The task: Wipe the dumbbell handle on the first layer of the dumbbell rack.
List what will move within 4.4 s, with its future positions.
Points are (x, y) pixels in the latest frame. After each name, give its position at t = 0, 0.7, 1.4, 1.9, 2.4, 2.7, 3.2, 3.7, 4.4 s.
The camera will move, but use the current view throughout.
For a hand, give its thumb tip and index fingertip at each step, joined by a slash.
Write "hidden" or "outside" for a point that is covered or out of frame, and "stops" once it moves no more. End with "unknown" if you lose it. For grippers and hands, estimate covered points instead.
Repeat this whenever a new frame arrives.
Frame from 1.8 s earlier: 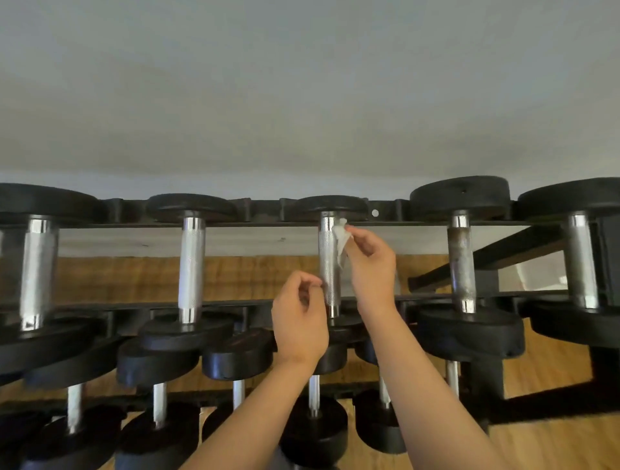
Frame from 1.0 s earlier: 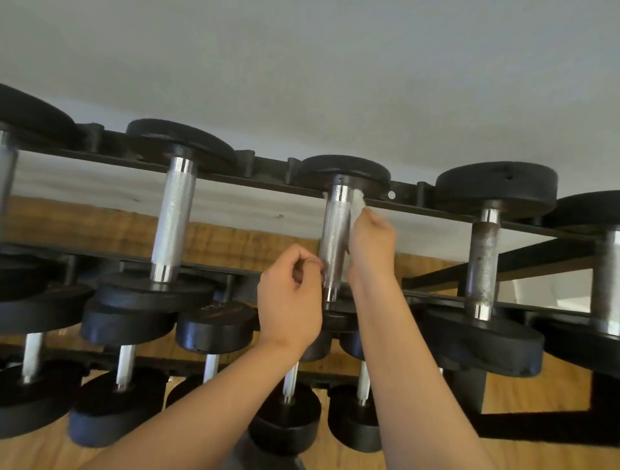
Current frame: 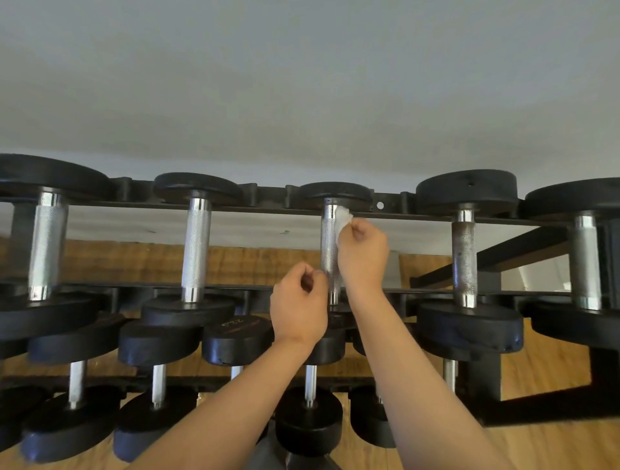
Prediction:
white wet wipe: (343, 220) (343, 233) (340, 231) (342, 225) (344, 246) (343, 253) (345, 247) (344, 273) (342, 289)
right hand: (347, 227)/(338, 243) (351, 234)/(342, 248) (348, 236)/(339, 249) (349, 228)/(337, 239) (346, 249)/(336, 254) (346, 254)/(336, 260) (347, 249)/(337, 263) (349, 274)/(340, 287) (346, 288)/(341, 297)

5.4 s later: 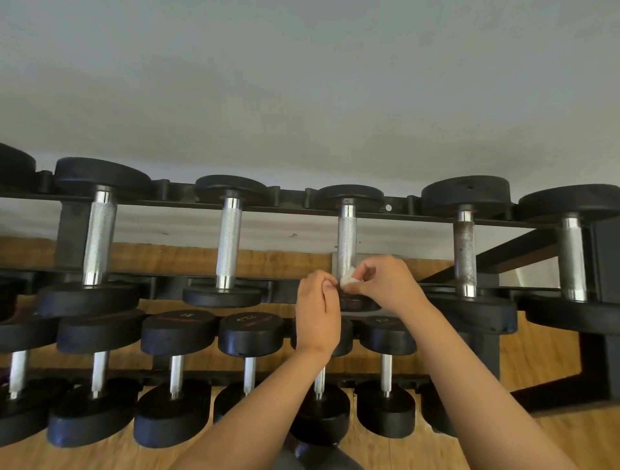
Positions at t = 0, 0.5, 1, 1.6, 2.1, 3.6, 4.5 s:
white wet wipe: (348, 279) (344, 269) (346, 272) (349, 255) (348, 229) (341, 275) (345, 281)
left hand: (327, 281)/(338, 287) (326, 283)/(339, 288) (333, 279)/(340, 288) (329, 279)/(339, 289) (327, 284)/(339, 292) (336, 279)/(334, 272) (348, 278)/(341, 268)
right hand: (341, 286)/(351, 282) (343, 273)/(350, 270) (343, 274)/(352, 270) (343, 255)/(354, 253) (344, 223)/(355, 227) (338, 276)/(347, 275) (360, 274)/(345, 278)

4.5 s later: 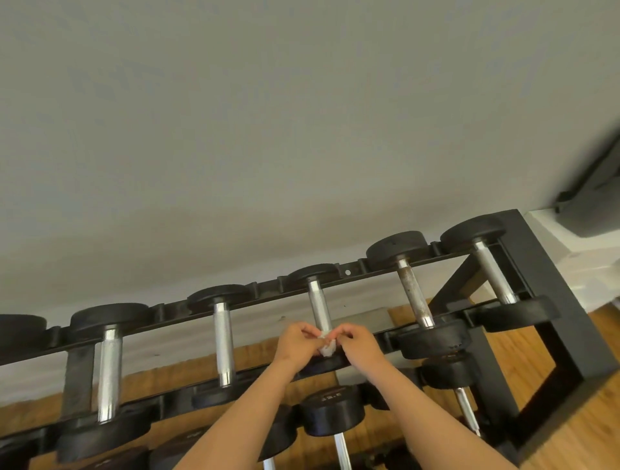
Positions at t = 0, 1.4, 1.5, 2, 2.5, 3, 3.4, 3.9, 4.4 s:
white wet wipe: (327, 345) (324, 347) (324, 346) (324, 346) (319, 351) (322, 352) (322, 351) (316, 343) (313, 329)
left hand: (329, 342)/(321, 335) (319, 354)/(325, 344) (322, 354)/(324, 346) (317, 350)/(321, 347) (316, 354)/(326, 351) (322, 353)/(326, 341) (318, 349)/(321, 343) (315, 340)/(317, 334) (314, 332)/(316, 324)

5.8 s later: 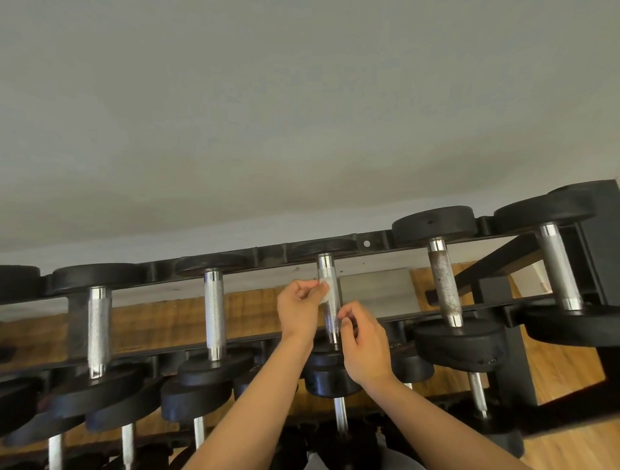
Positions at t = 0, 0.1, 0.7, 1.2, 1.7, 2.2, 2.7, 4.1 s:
white wet wipe: (324, 292) (322, 295) (315, 268) (327, 267) (321, 274) (326, 326) (337, 347) (496, 341)
left hand: (324, 288)/(322, 284) (329, 300)/(327, 297) (314, 270)/(320, 268) (315, 271)/(318, 266) (316, 271)/(319, 270) (328, 321)/(325, 323) (341, 357)/(341, 352) (498, 353)/(500, 331)
right hand: (344, 318)/(338, 323) (344, 318)/(338, 324) (343, 320)/(337, 325) (342, 319)/(336, 324) (345, 318)/(338, 324) (351, 315)/(340, 321) (422, 328)/(410, 319) (504, 361)/(504, 328)

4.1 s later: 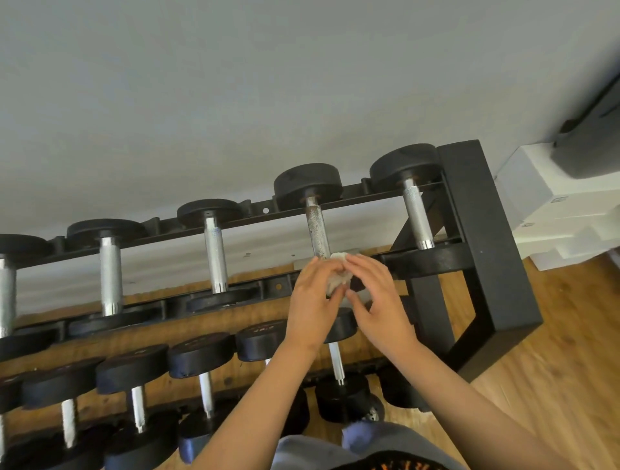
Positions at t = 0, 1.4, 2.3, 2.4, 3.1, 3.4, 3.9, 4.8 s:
white wet wipe: (339, 274) (347, 244) (294, 172) (323, 171) (343, 197) (319, 206) (314, 206) (313, 208)
left hand: (343, 285)/(343, 266) (310, 248)/(310, 244) (313, 240)/(307, 241) (314, 240)/(308, 241) (313, 243)/(308, 243) (310, 244)/(308, 244) (309, 244)/(312, 246) (310, 244)/(313, 248)
right hand: (346, 290)/(341, 260) (354, 251)/(352, 248) (297, 187)/(293, 181) (326, 179)/(323, 171) (344, 198)/(340, 197) (323, 204)/(320, 201) stops

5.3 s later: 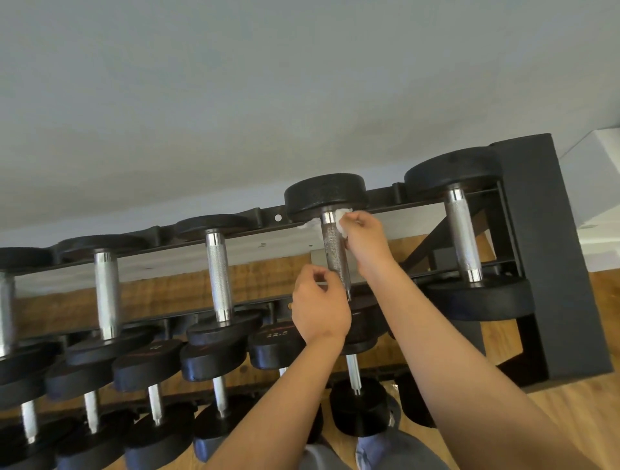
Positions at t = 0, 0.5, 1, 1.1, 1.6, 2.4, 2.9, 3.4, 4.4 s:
white wet wipe: (342, 220) (334, 243) (357, 221) (360, 219) (344, 225) (335, 227) (337, 225) (339, 224) (340, 245)
right hand: (344, 220)/(337, 219) (340, 241)/(338, 240) (366, 218)/(366, 208) (370, 213)/(365, 203) (347, 225)/(346, 221) (344, 223)/(338, 218) (339, 216)/(335, 222) (342, 220)/(334, 221) (337, 238)/(329, 244)

